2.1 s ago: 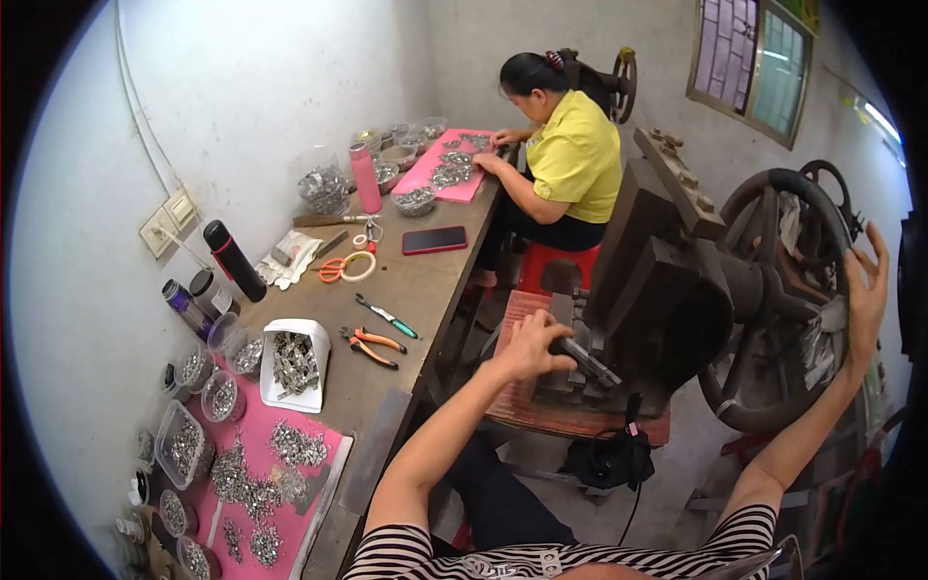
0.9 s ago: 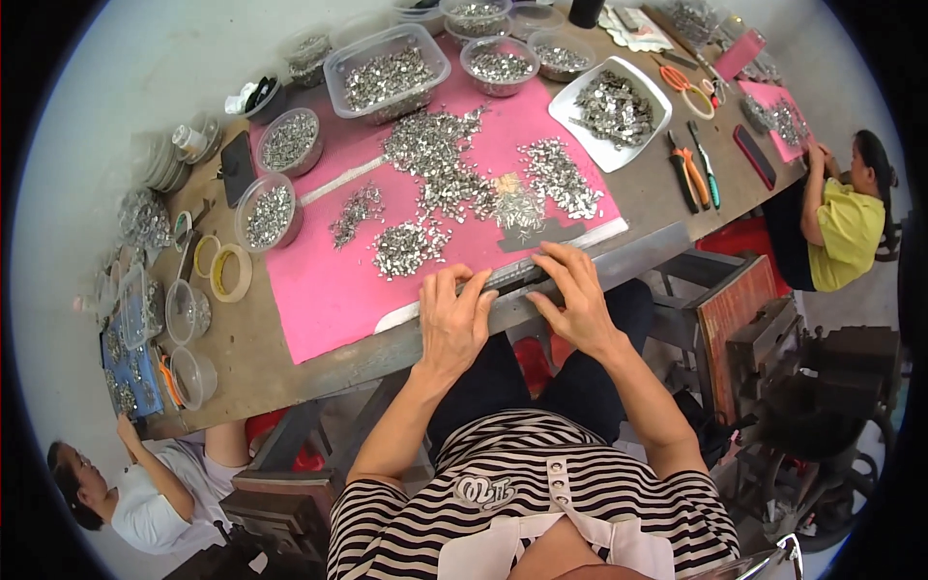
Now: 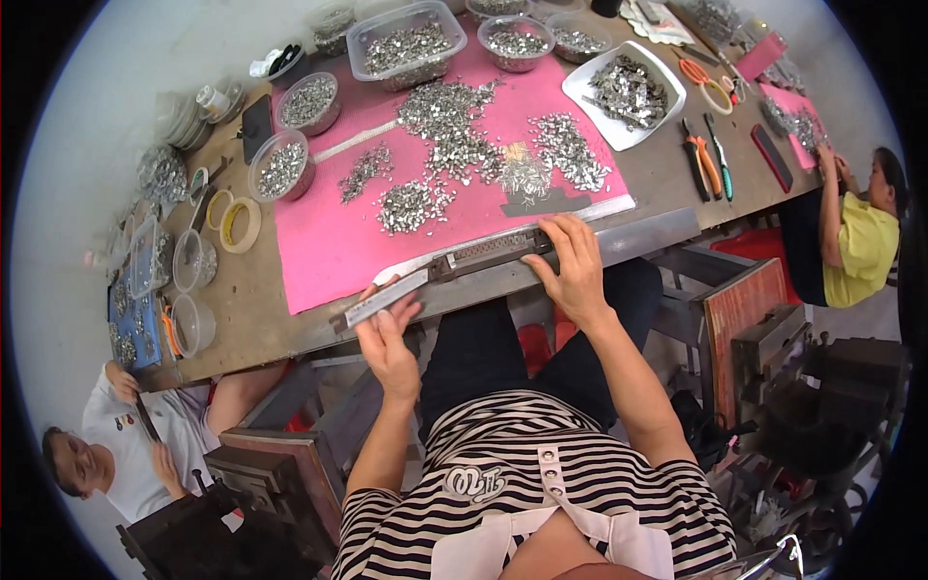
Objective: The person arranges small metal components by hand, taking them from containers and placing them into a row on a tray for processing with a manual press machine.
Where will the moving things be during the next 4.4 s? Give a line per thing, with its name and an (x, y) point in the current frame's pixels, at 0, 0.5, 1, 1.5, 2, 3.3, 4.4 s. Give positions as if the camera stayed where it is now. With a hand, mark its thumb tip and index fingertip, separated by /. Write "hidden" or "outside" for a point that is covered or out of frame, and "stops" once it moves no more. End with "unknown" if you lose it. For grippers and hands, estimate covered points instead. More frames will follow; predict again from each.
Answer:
left hand: (376, 313)/(369, 286) (474, 272)/(451, 236) (478, 274)/(452, 239) (474, 273)/(454, 244) (474, 274)/(455, 245) (498, 176)/(494, 174) (511, 240)/(511, 234)
right hand: (527, 258)/(543, 220) (533, 249)/(538, 220) (632, 109)/(636, 92) (575, 184)/(575, 179) (570, 191)/(572, 187) (552, 221)/(559, 217) (536, 236)/(537, 229)

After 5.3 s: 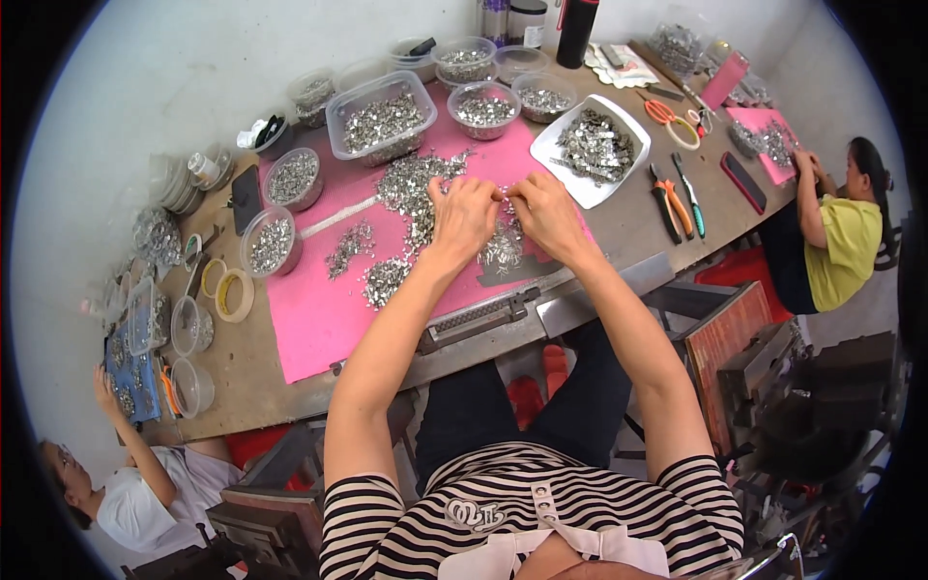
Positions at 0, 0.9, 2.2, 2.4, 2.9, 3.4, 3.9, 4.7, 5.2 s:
left hand: (495, 202)/(495, 195) (484, 241)/(483, 237) (488, 316)/(489, 303) (487, 312)/(483, 294) (497, 308)/(487, 289) (412, 308)/(408, 304) (415, 308)/(412, 304) (443, 328)/(440, 323) (434, 326)/(437, 317)
right hand: (514, 199)/(513, 194) (515, 304)/(518, 298) (512, 302)/(508, 295) (511, 302)/(508, 295) (512, 302)/(508, 295) (449, 285)/(432, 274) (474, 291)/(457, 284) (454, 283)/(458, 281) (463, 327)/(464, 321)

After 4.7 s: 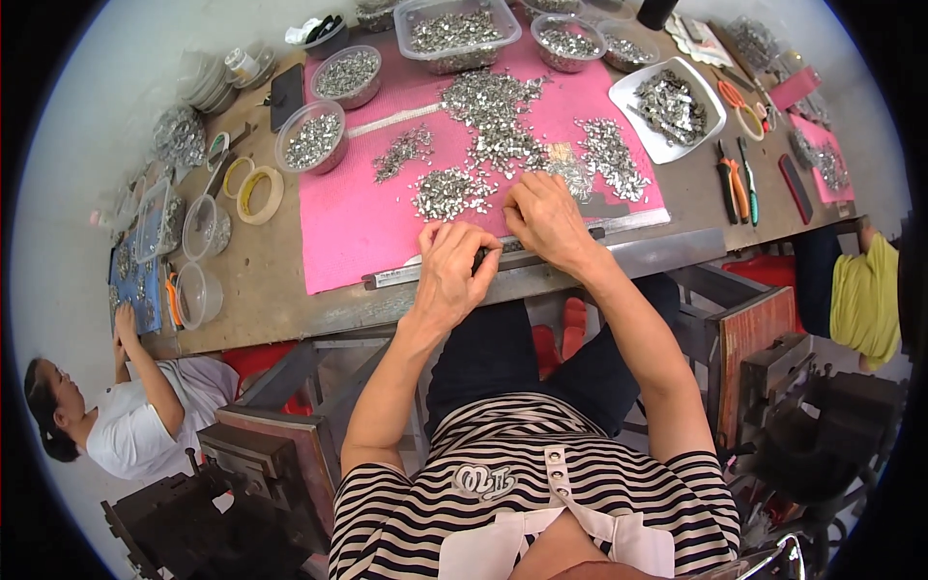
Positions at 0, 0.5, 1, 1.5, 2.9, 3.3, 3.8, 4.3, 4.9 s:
left hand: (493, 253)/(491, 246) (484, 249)/(489, 239) (472, 215)/(467, 208) (478, 213)/(468, 212) (487, 237)/(486, 232) (508, 252)/(506, 246) (470, 214)/(467, 210) stops
right hand: (511, 208)/(515, 205) (515, 255)/(518, 248) (502, 217)/(503, 210) (517, 244)/(517, 237) (494, 203)/(497, 199) (529, 241)/(533, 234) (514, 226)/(515, 220) (517, 220)/(520, 214) (535, 247)/(534, 239)

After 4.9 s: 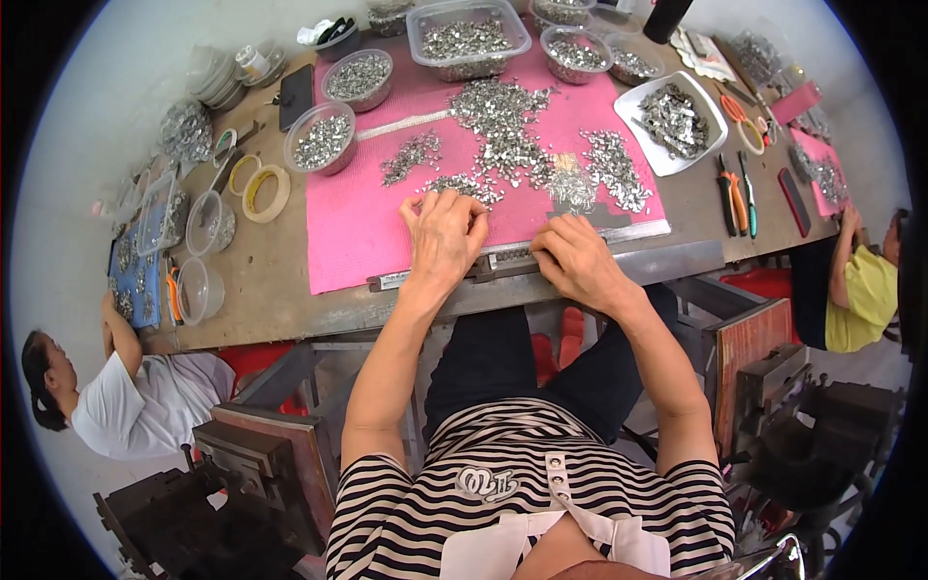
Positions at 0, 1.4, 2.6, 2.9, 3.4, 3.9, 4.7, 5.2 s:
dark metal slotted jig tray: (522, 258) (522, 258) (522, 258) (522, 258) (544, 252) (533, 254) stops
left hand: (481, 218)/(478, 215) (528, 256)/(528, 249) (488, 222)/(480, 221) (534, 250)/(532, 244) (532, 245)/(530, 236) (520, 185)/(512, 147) (491, 226)/(491, 218) (507, 224)/(500, 219)
right hand: (540, 254)/(539, 246) (552, 251)/(556, 242) (572, 240)/(573, 233) (572, 238)/(574, 232) unknown

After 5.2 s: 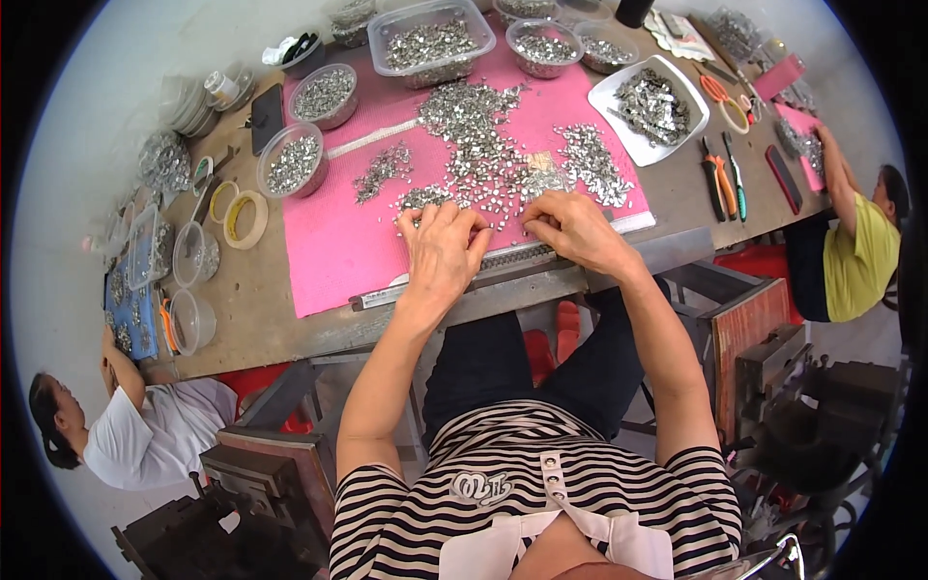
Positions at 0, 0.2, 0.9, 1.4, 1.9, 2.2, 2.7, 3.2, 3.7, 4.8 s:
dark metal slotted jig tray: (513, 260) (513, 260) (513, 260) (513, 260) (497, 270) stops
left hand: (486, 231)/(478, 226) (483, 233)/(477, 228) (507, 244)/(506, 235) (482, 258)/(479, 251) (477, 272)/(474, 262) (483, 265)/(476, 253) (475, 222)/(473, 214) (472, 216)/(472, 211) (473, 217)/(472, 210) (487, 260)/(484, 253)
right hand: (529, 227)/(532, 220) (530, 232)/(531, 224) (530, 230)/(533, 225) (518, 248)/(522, 243) (499, 263)/(501, 258) (516, 240)/(515, 233) (508, 221)/(507, 216) (511, 259)/(508, 255) (505, 222)/(509, 220) (507, 208)/(511, 204)

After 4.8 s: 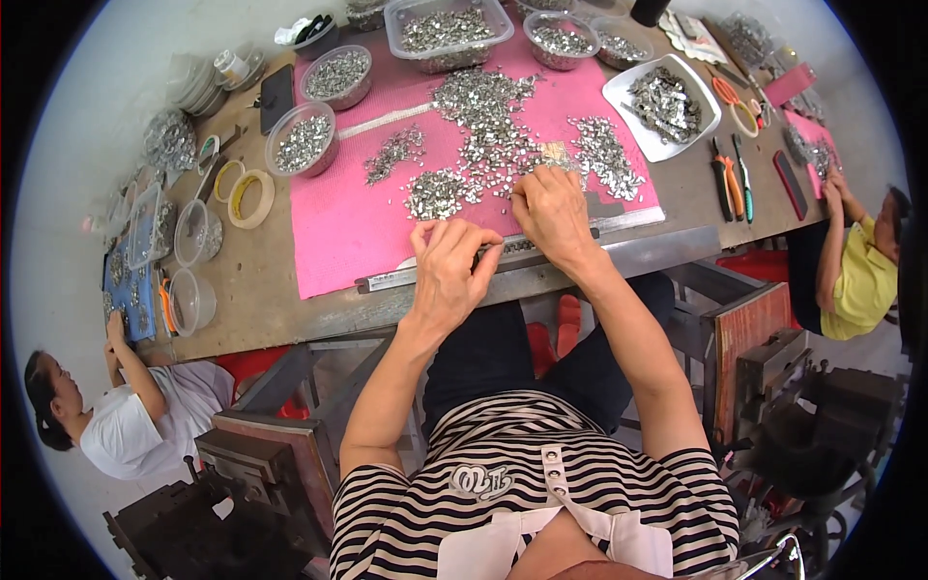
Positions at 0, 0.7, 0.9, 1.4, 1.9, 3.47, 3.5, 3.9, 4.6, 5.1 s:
dark metal slotted jig tray: (516, 252) (520, 253) (518, 252) (525, 251) (522, 252) (530, 250) stops
left hand: (496, 247)/(494, 239) (512, 252)/(511, 243) (506, 247)/(508, 237) (521, 250)/(512, 236) (520, 252)/(511, 241) (527, 251)/(525, 238) stops
right hand: (517, 196)/(521, 193) (530, 236)/(535, 231) (527, 245)/(532, 241) (520, 201)/(524, 198) (531, 242)/(536, 239) (535, 197)/(540, 195) (535, 198)/(539, 195) (539, 200)/(542, 196) (547, 245)/(548, 235) (523, 197)/(526, 190)

